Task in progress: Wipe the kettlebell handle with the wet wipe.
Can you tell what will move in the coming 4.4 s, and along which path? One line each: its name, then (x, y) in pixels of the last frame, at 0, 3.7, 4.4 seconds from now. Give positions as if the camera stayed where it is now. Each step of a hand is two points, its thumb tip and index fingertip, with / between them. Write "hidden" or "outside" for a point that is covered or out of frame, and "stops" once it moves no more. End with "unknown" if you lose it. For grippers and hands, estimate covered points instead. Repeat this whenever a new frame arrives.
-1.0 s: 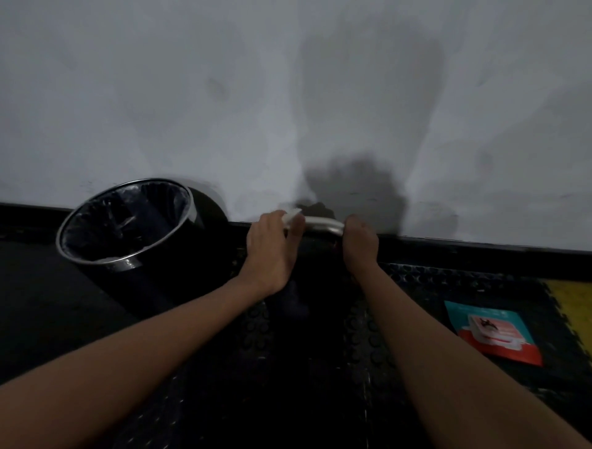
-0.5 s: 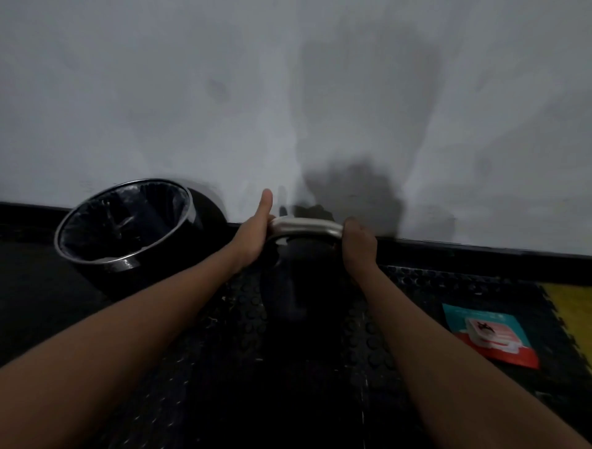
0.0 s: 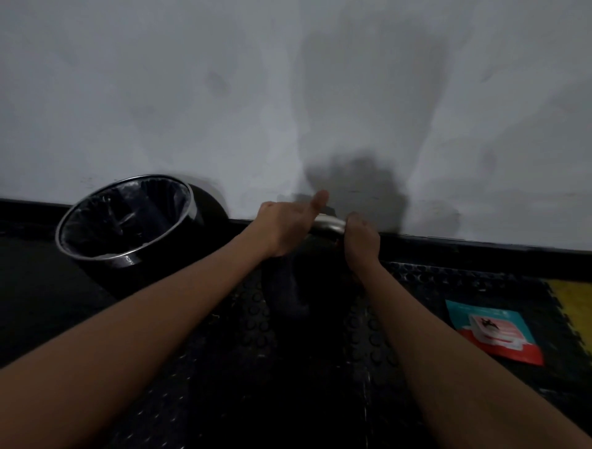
left hand: (322, 199)/(312, 201) (318, 214)/(319, 198) (273, 207)/(271, 224)

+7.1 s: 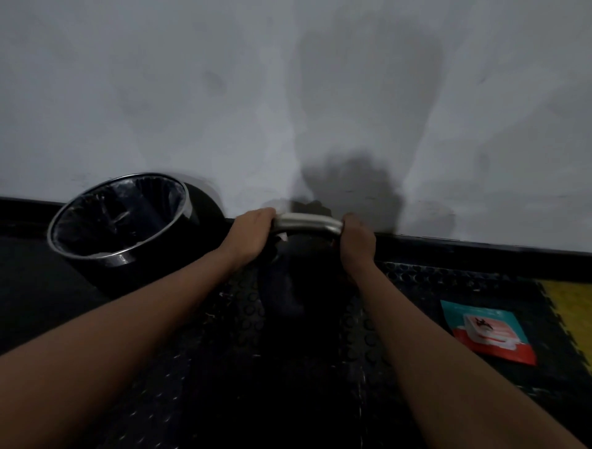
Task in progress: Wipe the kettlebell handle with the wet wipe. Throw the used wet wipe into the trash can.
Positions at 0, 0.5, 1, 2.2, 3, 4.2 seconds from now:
white wet wipe: (280, 234) (299, 224) (297, 214) (258, 222) (236, 166) (100, 169)
left hand: (274, 207)/(273, 217) (292, 224)/(295, 212) (286, 213)/(283, 222) (248, 222)/(260, 231) (224, 151)/(225, 178) (91, 164)/(95, 173)

